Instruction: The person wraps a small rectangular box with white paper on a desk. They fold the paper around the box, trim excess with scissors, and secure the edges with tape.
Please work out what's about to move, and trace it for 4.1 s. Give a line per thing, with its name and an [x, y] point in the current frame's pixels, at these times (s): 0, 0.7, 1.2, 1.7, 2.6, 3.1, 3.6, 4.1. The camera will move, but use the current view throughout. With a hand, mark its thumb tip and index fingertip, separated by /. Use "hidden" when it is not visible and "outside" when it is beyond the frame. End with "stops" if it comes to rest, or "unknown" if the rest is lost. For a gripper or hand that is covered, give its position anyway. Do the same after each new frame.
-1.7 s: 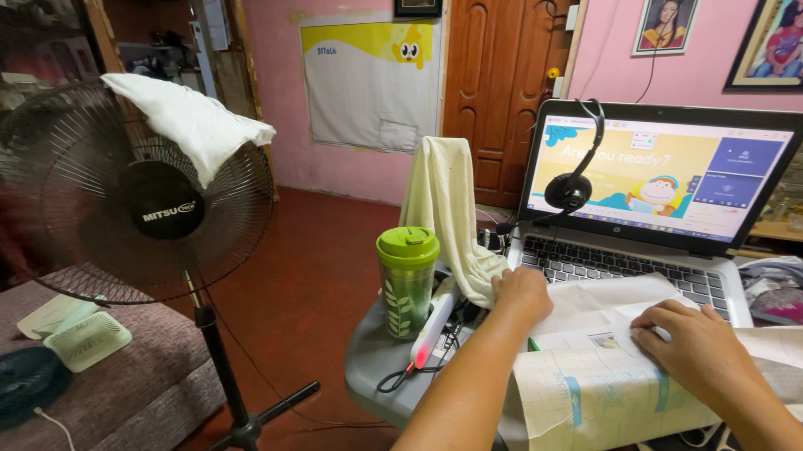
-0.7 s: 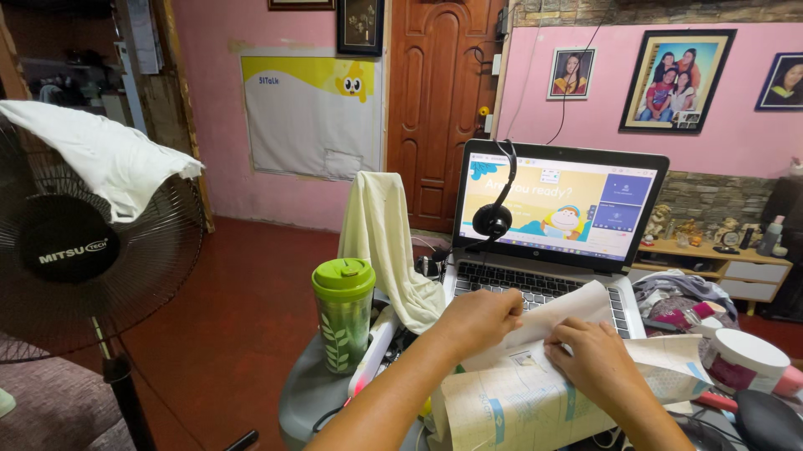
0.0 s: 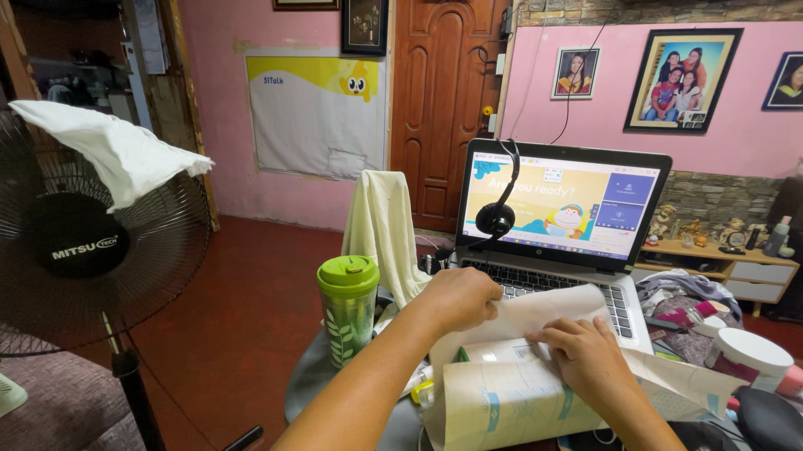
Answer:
white wrapping paper with blue print: [533, 373] [539, 375] [535, 382] [534, 382] [528, 393] [530, 393] [532, 386] [522, 382]
small white and green box: [506, 353] [506, 358] [507, 364] [503, 360] hidden hidden [519, 363] [505, 360]
left hand: [490, 316]/[492, 308] [478, 351]/[487, 327] [486, 385]/[476, 330] [477, 383]/[481, 340] [487, 389]/[467, 345] [467, 374]/[452, 339] [455, 366]/[452, 330] [442, 343]/[440, 330]
right hand: [554, 347]/[529, 334] [547, 347]/[528, 333] [545, 348]/[529, 334] [523, 357]/[520, 342] [529, 349]/[530, 342] [529, 345]/[532, 345] [539, 335]/[545, 339] [539, 337]/[540, 336]

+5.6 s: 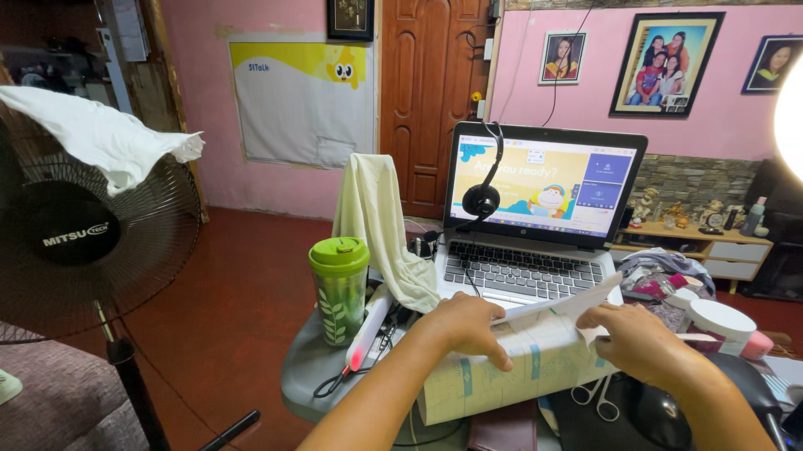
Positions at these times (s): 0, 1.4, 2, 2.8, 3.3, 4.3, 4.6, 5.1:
left hand: [501, 372]/[499, 319] [503, 377]/[538, 325] [504, 375]/[545, 333] [533, 359]/[535, 324] [525, 350]/[519, 314] [513, 346]/[508, 343] [539, 358]/[511, 342] [531, 382]/[522, 338]
right hand: [599, 344]/[585, 329] [586, 323]/[591, 323] [573, 321]/[587, 317] [586, 335]/[583, 329] [561, 338]/[564, 327] [551, 359]/[556, 332] [544, 353]/[552, 332] [556, 365]/[552, 326]

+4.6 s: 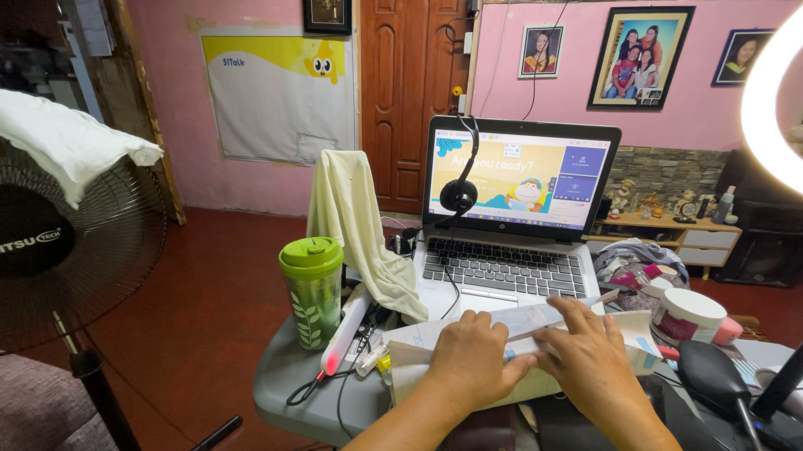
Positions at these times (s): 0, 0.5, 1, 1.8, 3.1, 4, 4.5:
white wrapping paper with blue print: [521, 355] [529, 359] [488, 348] [471, 345] stops
metal scissors: [583, 406] [583, 406] [583, 406] [583, 406] hidden [590, 383] [604, 388]
left hand: [525, 362]/[497, 346] [517, 388]/[508, 342] [478, 364]/[467, 331] [472, 359]/[465, 345] [473, 328]/[501, 307] [492, 323]/[504, 303] [515, 347]/[497, 304]
right hand: [530, 357]/[537, 334] [543, 368]/[538, 328] [507, 350]/[499, 318] [495, 358]/[476, 323] [547, 357]/[546, 333] [586, 378]/[588, 355] [606, 369]/[606, 338]

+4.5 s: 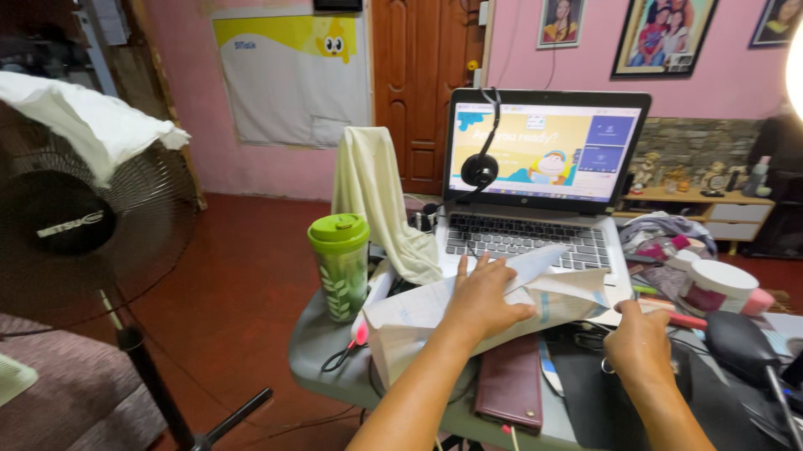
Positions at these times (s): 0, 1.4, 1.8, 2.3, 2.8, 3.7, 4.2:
metal scissors: [617, 345] hidden [667, 295] [674, 293] [673, 287] [569, 263] [534, 265]
beige piece of tape: hidden hidden [630, 313] [630, 314] [632, 314] [538, 279] [508, 272]
left hand: [530, 315]/[512, 275] [528, 312]/[509, 273] [528, 313]/[510, 273] [528, 314]/[509, 273] [526, 315]/[508, 276] [502, 265]/[506, 257] [497, 271]/[494, 268]
right hand: [621, 336]/[622, 307] [617, 296]/[647, 288] [641, 303]/[653, 288] [634, 297]/[655, 291] [646, 302]/[654, 283] [546, 277]/[553, 246] [518, 280]/[519, 243]

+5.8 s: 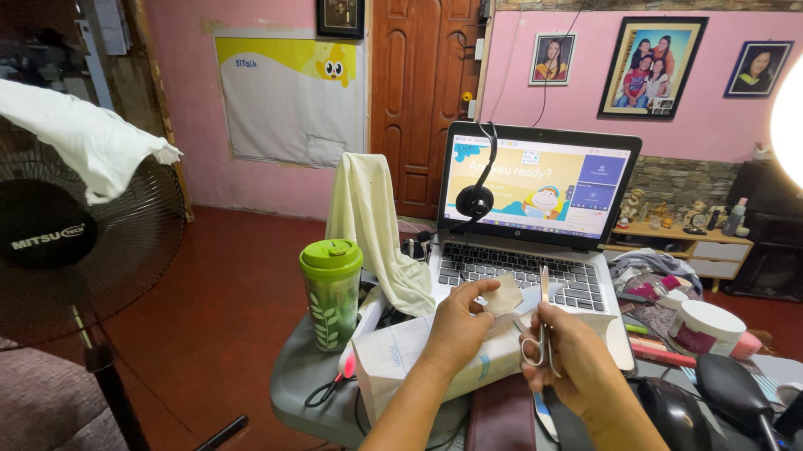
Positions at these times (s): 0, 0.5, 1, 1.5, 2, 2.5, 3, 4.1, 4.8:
metal scissors: [543, 323] [538, 323] [540, 330] [547, 357] [530, 351] [524, 354] [521, 359] [607, 347] [624, 376]
right hand: [547, 307]/[536, 330] [535, 331]/[511, 318] [550, 344]/[528, 341] [559, 362]/[561, 397] [535, 358]/[538, 385] [534, 360]/[538, 389] [535, 365]/[546, 392] [576, 360]/[602, 364] [600, 380]/[619, 391]

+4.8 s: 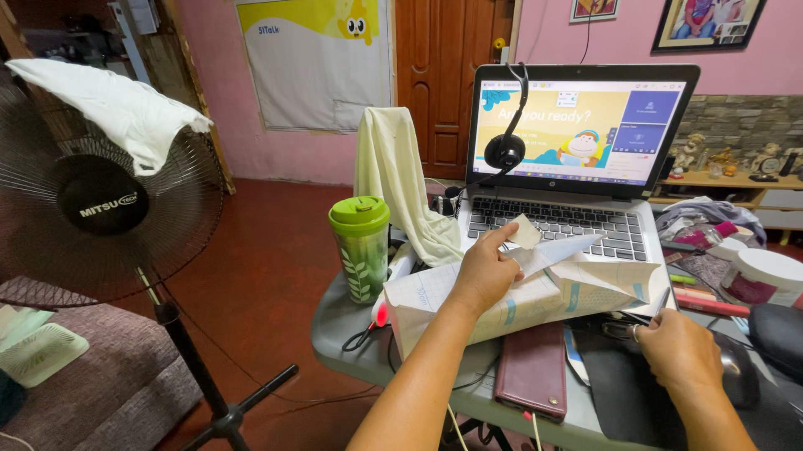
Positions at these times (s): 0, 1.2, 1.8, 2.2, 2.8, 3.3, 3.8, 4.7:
metal scissors: [652, 316] [625, 302] [625, 302] [625, 302] [625, 302] [625, 302] hidden hidden
small cut strip of tape: [518, 259] [520, 257] [537, 257] [546, 256] [538, 256] [533, 258] stops
left hand: [513, 262]/[516, 227] [514, 262]/[518, 219] [517, 276]/[513, 221] [514, 278]/[512, 222] stops
right hand: [632, 330]/[652, 341] [526, 262]/[523, 268] [556, 249]/[555, 260] [563, 255]/[560, 263] [553, 261]/[552, 271] [541, 262]/[542, 271] [539, 265]/[544, 274] [538, 273]/[553, 280]

